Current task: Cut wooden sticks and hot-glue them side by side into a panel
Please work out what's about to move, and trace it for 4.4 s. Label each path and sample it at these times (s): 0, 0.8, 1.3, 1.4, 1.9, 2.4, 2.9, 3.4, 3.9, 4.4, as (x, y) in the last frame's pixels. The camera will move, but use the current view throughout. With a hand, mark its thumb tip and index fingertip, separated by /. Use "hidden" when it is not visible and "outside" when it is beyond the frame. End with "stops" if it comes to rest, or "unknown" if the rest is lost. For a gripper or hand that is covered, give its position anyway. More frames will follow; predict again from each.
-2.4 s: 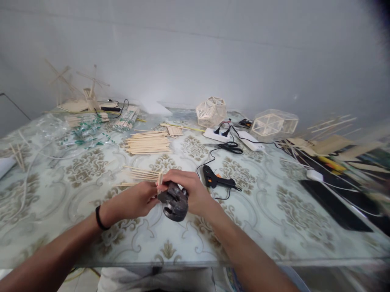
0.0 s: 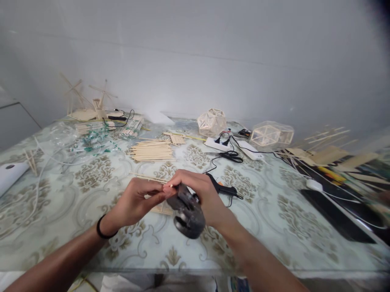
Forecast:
black cutting pliers: (186, 211) (184, 195) (181, 190) (182, 191) (201, 166) (198, 161) (219, 159) (223, 161) (225, 159) (211, 166)
thin wooden stick: (166, 189) (170, 198) (167, 192) (168, 192) (164, 198) (178, 179) (190, 181) (189, 180) (187, 174) (154, 190)
left hand: (171, 195)/(168, 204) (169, 202)/(172, 206) (170, 199)/(169, 203) (170, 199)/(169, 204) (171, 193)/(172, 199) (172, 195)/(170, 200) (172, 211)/(184, 203) (170, 210)/(182, 210) (162, 193)/(170, 197) (133, 178)/(137, 184)
right hand: (168, 195)/(168, 196) (198, 195)/(185, 185) (197, 190)/(190, 186) (197, 189)/(190, 187) (190, 172)/(196, 186) (177, 172)/(181, 179) (197, 162)/(199, 170) (200, 164)/(198, 171) (201, 160)/(199, 165) (191, 167)/(193, 174)

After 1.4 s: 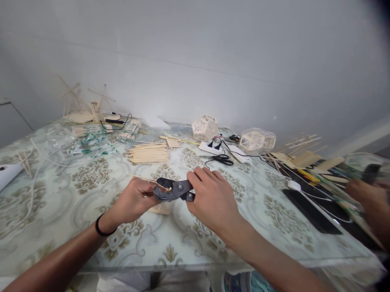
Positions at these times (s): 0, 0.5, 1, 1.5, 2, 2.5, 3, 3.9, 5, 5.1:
black cutting pliers: (179, 190) (197, 166) (194, 162) (212, 161) (216, 162) (217, 161) (206, 167) (160, 162) (166, 163) (166, 163)
thin wooden stick: (166, 191) (163, 196) (176, 179) (186, 181) (186, 180) (184, 175) (152, 190) stops
left hand: (169, 196)/(168, 201) (170, 191)/(170, 197) (170, 194)/(168, 199) (170, 209)/(181, 201) (168, 209)/(180, 208) (160, 192)/(168, 196) (133, 178)/(136, 184) (133, 208)/(140, 202) (137, 187)/(139, 193) (135, 187)/(140, 193)
right hand: (193, 188)/(187, 186) (187, 172)/(192, 185) (175, 172)/(178, 179) (193, 163)/(194, 171) (196, 165)/(194, 171) (196, 162)/(195, 166) (187, 168)/(189, 175) (159, 164)/(161, 157) (178, 194)/(180, 198) (179, 195)/(180, 199)

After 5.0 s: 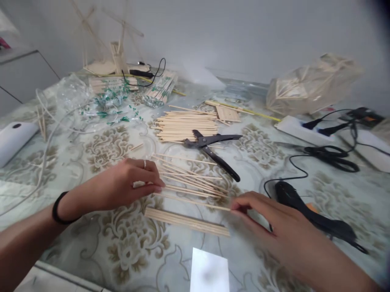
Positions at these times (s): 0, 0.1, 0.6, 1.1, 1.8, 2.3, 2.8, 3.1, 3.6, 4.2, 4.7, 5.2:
thin wooden stick: (192, 202) (193, 204) (188, 210) (191, 210) hidden hidden hidden hidden hidden hidden hidden hidden
panel of side-by-side wooden sticks: (187, 222) (187, 222) (189, 221) (191, 220) (192, 221) (195, 222) (194, 221) (193, 221) (193, 221) (197, 221) (201, 223) (207, 225)
left hand: (160, 185)/(162, 192) (158, 184)/(164, 194) (156, 215)/(158, 215) (162, 213)/(160, 217) (165, 209)/(171, 217) (165, 207)/(169, 218) (166, 208)/(165, 219) (167, 210)/(168, 220) (166, 211)/(166, 222) (171, 213)/(186, 222) (199, 224)/(209, 228) (210, 225)/(215, 231)
right hand: (232, 209)/(233, 215) (233, 212)/(234, 219) (226, 219)/(223, 224) (223, 224)/(219, 225) (227, 230)/(220, 232) (226, 228)/(225, 232) (228, 222)/(223, 235) (230, 222)/(225, 234) (230, 221)/(226, 235) (226, 229)/(229, 241) (222, 227)/(228, 236) (223, 227)/(228, 236)

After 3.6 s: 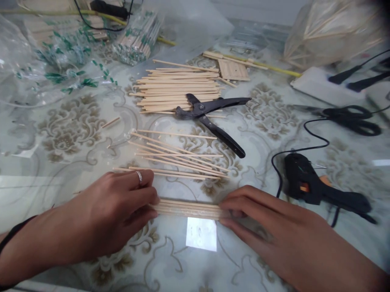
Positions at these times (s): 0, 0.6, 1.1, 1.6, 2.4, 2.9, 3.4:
black hot glue gun: (317, 187) (317, 187) (317, 187) (317, 187) (316, 182) outside outside
panel of side-by-side wooden sticks: (185, 209) (193, 209) (202, 216) (211, 219) (209, 221) stops
left hand: (151, 203)/(151, 214) (156, 206)/(175, 213) (191, 213)/(204, 216) (205, 213)/(211, 219) (199, 214)/(201, 219) stops
right hand: (230, 208)/(223, 222) (223, 214)/(227, 228) (219, 210)/(225, 221) (221, 212)/(226, 222) (343, 200)/(325, 170) outside outside

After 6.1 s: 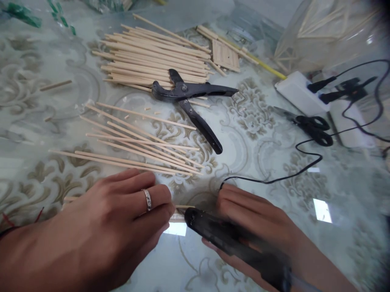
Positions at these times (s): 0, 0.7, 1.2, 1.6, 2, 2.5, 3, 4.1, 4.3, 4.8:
black hot glue gun: (235, 242) (240, 241) (245, 237) (249, 233) (253, 232) (252, 231) (252, 229) (282, 212) (310, 193) (262, 199)
right hand: (214, 223)/(237, 240) (213, 227)/(235, 242) (217, 227)/(239, 243) (218, 226)/(243, 243) (226, 222)/(249, 243) (222, 226)/(254, 246) (220, 225)/(250, 240) (239, 212)/(254, 223) (261, 188)/(251, 193) (238, 211)/(210, 213)

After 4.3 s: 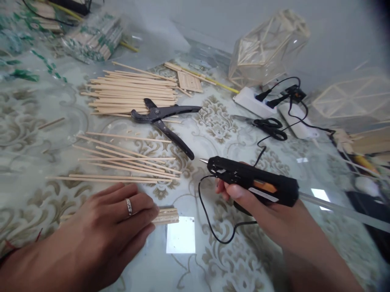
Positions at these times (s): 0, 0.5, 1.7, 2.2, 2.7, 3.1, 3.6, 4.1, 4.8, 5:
black hot glue gun: (255, 182) (224, 193) (246, 176) (251, 180) stops
left hand: (151, 219)/(157, 226) (152, 219)/(163, 224) (150, 225)/(151, 234) (153, 227)/(152, 236) (155, 226)/(154, 233) (153, 226)/(151, 234) (152, 224)/(146, 235) (154, 225)/(157, 232) unknown
right hand: (220, 184)/(219, 190) (203, 204)/(188, 212) (243, 187)/(249, 176) (176, 232)/(173, 208) (178, 220)/(177, 221) stops

